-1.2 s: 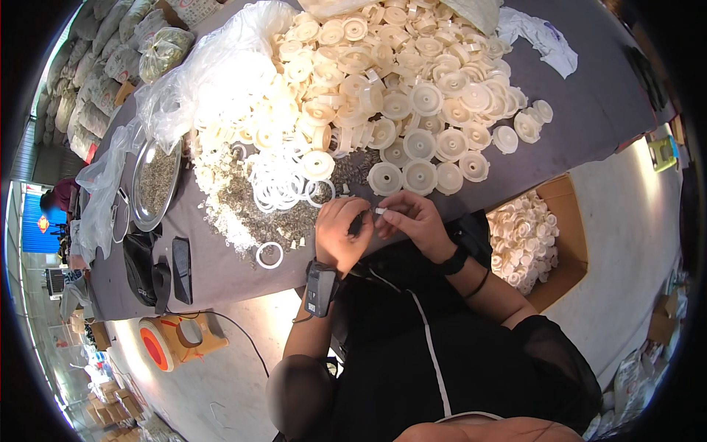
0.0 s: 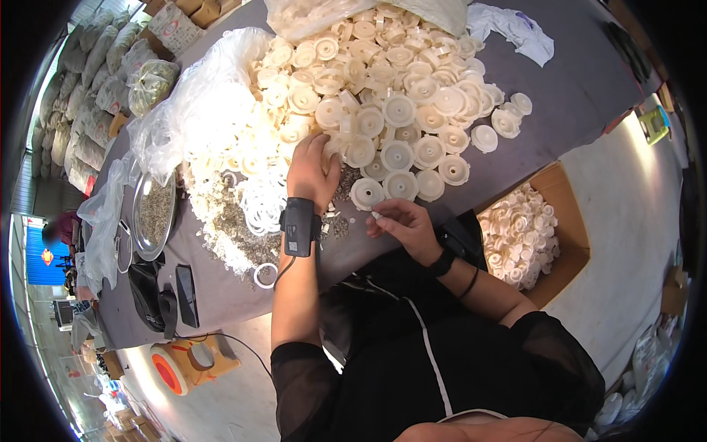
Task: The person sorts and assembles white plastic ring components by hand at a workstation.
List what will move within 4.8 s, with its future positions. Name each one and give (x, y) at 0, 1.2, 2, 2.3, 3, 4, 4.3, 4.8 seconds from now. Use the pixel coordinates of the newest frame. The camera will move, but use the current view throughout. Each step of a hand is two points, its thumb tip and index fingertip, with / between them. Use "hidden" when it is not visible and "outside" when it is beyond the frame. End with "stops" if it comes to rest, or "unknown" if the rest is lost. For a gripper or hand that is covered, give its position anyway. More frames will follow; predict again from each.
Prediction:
round cream plastic cap: (335, 147) (351, 206) (359, 222) (369, 232) (400, 205) (388, 214) (393, 217) (352, 279)
small white plastic clip: (376, 215) (360, 220) hidden hidden hidden hidden hidden hidden
left hand: (331, 153)/(325, 139) (344, 228)/(338, 210) (350, 240)/(342, 223) (357, 250)/(351, 232) (322, 247)/(323, 239) (232, 285)/(228, 283) (226, 268)/(222, 267) (327, 270)/(321, 265)
right hand: (381, 221)/(373, 209) (367, 226)/(358, 213) (371, 229)/(372, 200) (370, 243)/(365, 215) (399, 206)/(397, 193) (394, 213)/(384, 202) (395, 218)/(387, 203) (368, 274)/(359, 268)

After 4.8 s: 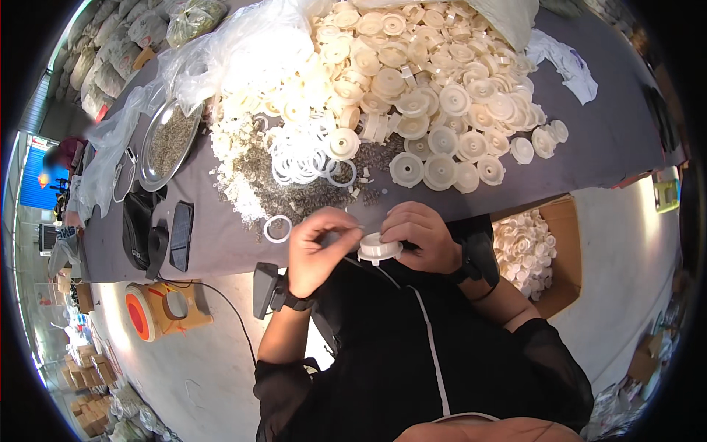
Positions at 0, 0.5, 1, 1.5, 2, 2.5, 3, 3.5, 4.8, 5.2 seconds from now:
round cream plastic cap: (379, 248) (381, 261) (387, 257) (393, 257) (394, 259) (396, 252) (399, 229) (445, 125) stops
tiny metal spring: (361, 229) (376, 238) hidden hidden hidden hidden hidden hidden hidden hidden
left hand: (353, 234)/(349, 226) (367, 243)/(370, 236) (366, 250)/(374, 241) (381, 274)/(386, 238) (384, 281)/(379, 259) (389, 272)/(383, 245) (387, 256)/(382, 221) (352, 217)/(350, 202) (286, 200)/(276, 188) (353, 216)/(353, 206)
right hand: (392, 248)/(389, 237) (390, 259)/(385, 247) (392, 258)/(390, 245) (402, 258)/(398, 247) (401, 258)/(397, 250) (402, 251)/(400, 242) (402, 235)/(409, 220) (417, 153)/(405, 144) (369, 179)/(367, 174) (368, 177)/(370, 172)

